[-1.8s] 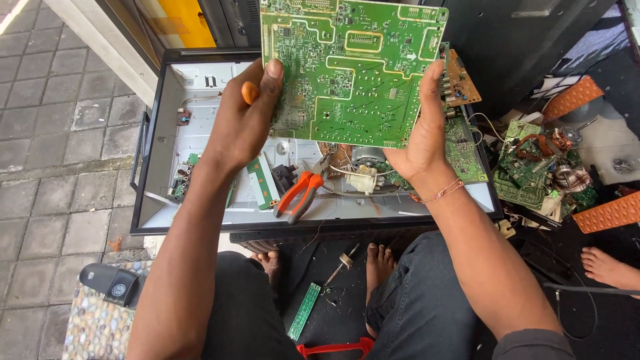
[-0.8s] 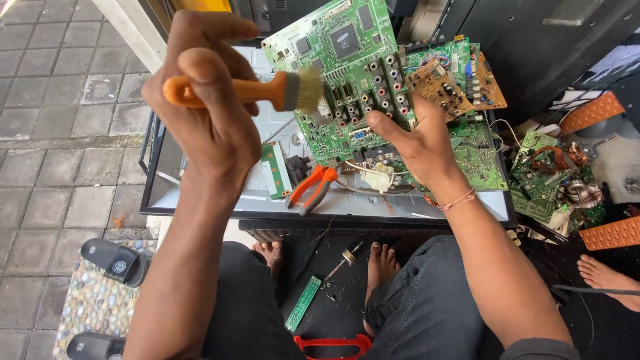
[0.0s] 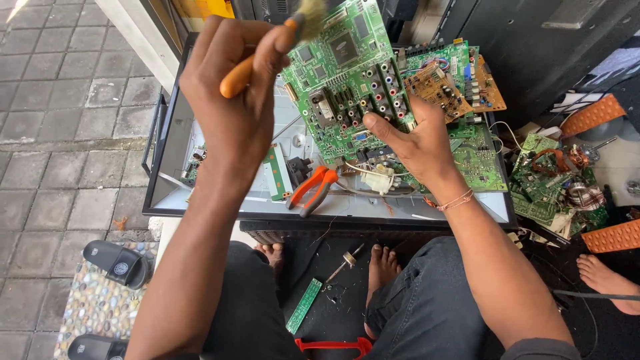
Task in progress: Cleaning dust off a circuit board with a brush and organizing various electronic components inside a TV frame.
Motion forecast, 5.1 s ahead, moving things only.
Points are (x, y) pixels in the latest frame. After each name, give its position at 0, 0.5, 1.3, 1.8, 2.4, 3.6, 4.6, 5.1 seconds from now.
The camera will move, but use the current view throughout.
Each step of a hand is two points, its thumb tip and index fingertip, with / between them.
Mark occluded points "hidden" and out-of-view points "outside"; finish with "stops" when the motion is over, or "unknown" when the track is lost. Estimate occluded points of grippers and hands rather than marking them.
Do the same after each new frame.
green circuit board with AV sockets: (342, 80) (338, 92) (364, 71) (362, 67) (365, 61) (401, 47) stops
orange-handled paintbrush: (275, 46) (299, 54) (270, 48) (257, 41) (253, 31) (291, 53) (341, 92) (326, 77)
left hand: (288, 30)/(277, 46) (316, 47)/(310, 43) (270, 23)/(268, 57) (253, 13)/(255, 54) (252, 14)/(250, 47) (291, 36)/(290, 68) (354, 77)/(329, 104) (334, 58)/(310, 94)
right hand: (368, 118)/(386, 124) (355, 124)/(360, 118) (382, 104)/(385, 101) (380, 105)/(382, 100) (384, 105)/(388, 106) (414, 88)/(421, 92) (417, 80)/(421, 74) (414, 81)/(419, 75)

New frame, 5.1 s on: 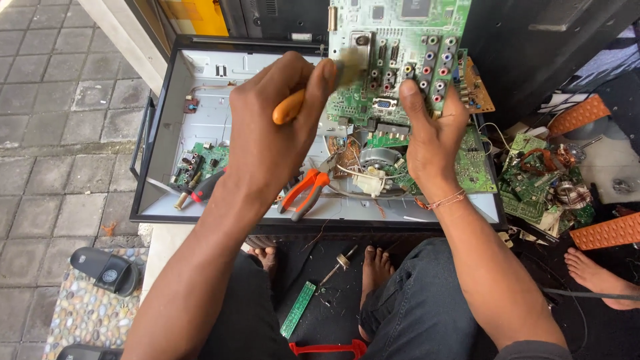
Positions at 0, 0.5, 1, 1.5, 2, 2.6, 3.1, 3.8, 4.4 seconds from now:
green circuit board with AV sockets: (394, 50) (380, 60) (384, 57) (388, 56) (393, 54) (399, 55) (389, 58) (374, 62) (363, 67)
orange-handled paintbrush: (320, 86) (328, 79) (305, 75) (295, 69) (306, 79) (305, 96) (292, 75) (324, 93) (332, 94)
left hand: (329, 68)/(305, 103) (341, 62)/(328, 87) (312, 53)/(303, 83) (292, 48)/(300, 66) (310, 59)/(306, 81) (310, 62)/(314, 95) (294, 44)/(298, 76) (326, 70)/(320, 96) (353, 84)/(338, 100)
right hand: (408, 89)/(413, 82) (390, 92)/(397, 85) (394, 89)/(400, 86) (401, 89)/(404, 84) (406, 89)/(411, 81) (411, 87)/(417, 79) (397, 94)/(403, 93) (382, 99)/(391, 96) (381, 107)/(389, 92)

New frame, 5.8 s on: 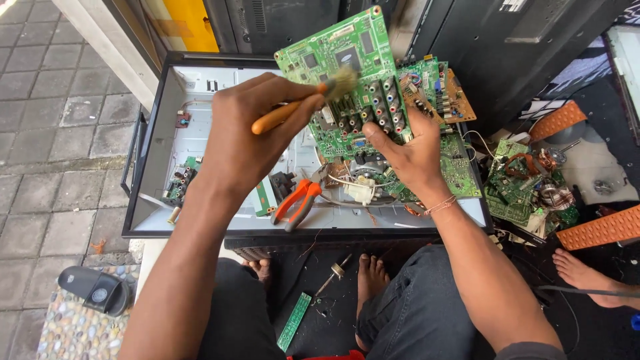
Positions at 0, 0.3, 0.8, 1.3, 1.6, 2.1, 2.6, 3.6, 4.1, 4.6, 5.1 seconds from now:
green circuit board with AV sockets: (345, 88) (335, 96) (338, 99) (342, 92) (336, 90) (354, 80) (364, 73) (350, 76) (345, 81) (333, 86) (359, 65)
orange-handled paintbrush: (306, 102) (328, 110) (320, 111) (267, 83) (300, 83) (267, 82) (275, 86) (273, 74) (262, 61) (316, 94) (304, 102)
left hand: (321, 101)/(322, 92) (341, 117)/(345, 99) (333, 108)/(330, 113) (276, 75)/(270, 89) (303, 74)/(305, 83) (274, 69)/(270, 89) (279, 71)/(280, 85) (280, 63)/(270, 84) (272, 48)/(267, 66) (330, 92)/(325, 94) (319, 94)/(318, 96)
right hand: (368, 126)/(373, 118) (361, 132)/(365, 121) (360, 136)/(366, 128) (364, 128)/(372, 125) (360, 129)/(367, 125) (371, 120)/(377, 118) (388, 110)/(391, 119) (368, 115)/(374, 112) (364, 122)/(372, 114) (352, 126)/(360, 115) (410, 92)/(403, 75)

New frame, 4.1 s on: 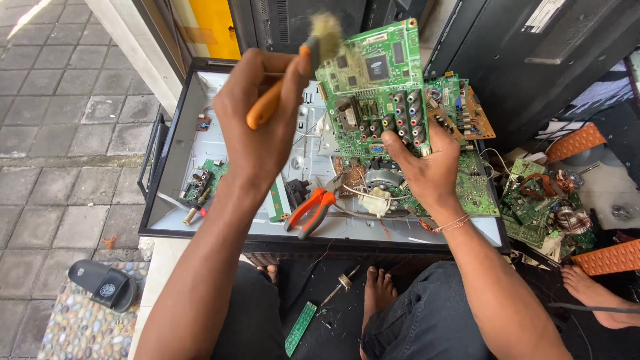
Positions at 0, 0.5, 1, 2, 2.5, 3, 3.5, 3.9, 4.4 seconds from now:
green circuit board with AV sockets: (370, 94) (357, 98) (383, 79) (375, 70) (370, 72) (366, 74) (352, 84) (346, 84) (349, 77)
orange-handled paintbrush: (295, 72) (345, 106) (334, 114) (363, 122) (362, 130) (353, 120) (331, 96) (342, 101) (343, 104)
left hand: (306, 60)/(298, 77) (360, 105)/(354, 107) (350, 107)/(347, 108) (373, 115)/(383, 108) (374, 126)/(385, 127) (365, 109)/(369, 109) (342, 82)/(348, 95) (350, 80)/(359, 87) (350, 90)/(361, 82)
right hand: (387, 135)/(394, 127) (374, 139)/(382, 128) (434, 108)/(426, 91) (408, 106)/(403, 89) (403, 108)/(400, 115) (406, 111)/(398, 93) (400, 114)/(392, 107) (389, 115)/(378, 107) (363, 129)/(363, 100)

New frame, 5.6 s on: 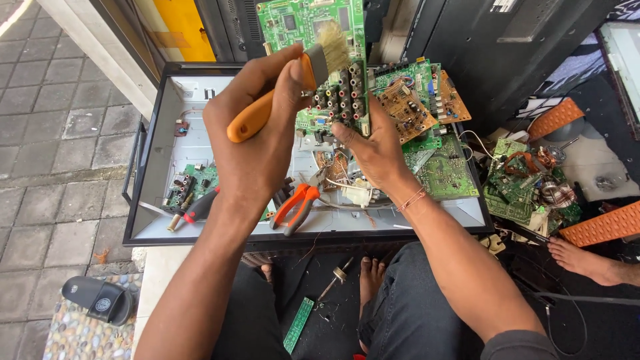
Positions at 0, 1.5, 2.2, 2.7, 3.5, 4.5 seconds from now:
green circuit board with AV sockets: (318, 66) (335, 64) (320, 83) (323, 87) (317, 97) (328, 94)
orange-handled paintbrush: (290, 86) (338, 129) (327, 111) (311, 116) (319, 116) (295, 113)
left hand: (297, 76)/(303, 51) (350, 127)/(357, 107) (340, 125)/(343, 93) (322, 124)/(331, 96) (326, 130)/(331, 101) (306, 118)/(315, 103)
right hand: (335, 126)/(340, 93) (351, 132)/(356, 92) (344, 136)/(347, 101) (349, 139)/(354, 100) (345, 145)/(348, 107) (354, 141)/(364, 101)

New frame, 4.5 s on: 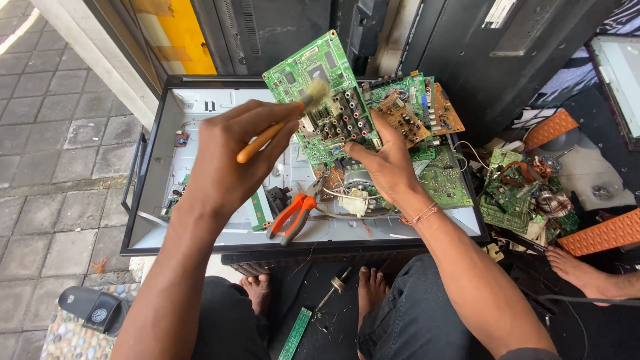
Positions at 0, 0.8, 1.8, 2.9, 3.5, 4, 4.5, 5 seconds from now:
green circuit board with AV sockets: (322, 102) (325, 98) (321, 102) (324, 99) (320, 94) (319, 106) (328, 90) (325, 100)
orange-handled paintbrush: (286, 120) (304, 118) (301, 129) (329, 135) (327, 135) (318, 139) (334, 141) (317, 134)
left hand: (297, 125)/(306, 110) (315, 129)/(320, 104) (304, 136)/(317, 126) (331, 145)/(345, 123) (333, 143)/(347, 131) (316, 145)/(329, 140) (341, 152)/(353, 129) (321, 141)/(334, 126)
right hand: (348, 147)/(358, 108) (346, 144)/(354, 108) (344, 145)/(358, 106) (349, 144)/(375, 113) (341, 145)/(356, 105) (341, 150)/(359, 110) (346, 137)/(352, 112) (343, 141)/(352, 105)

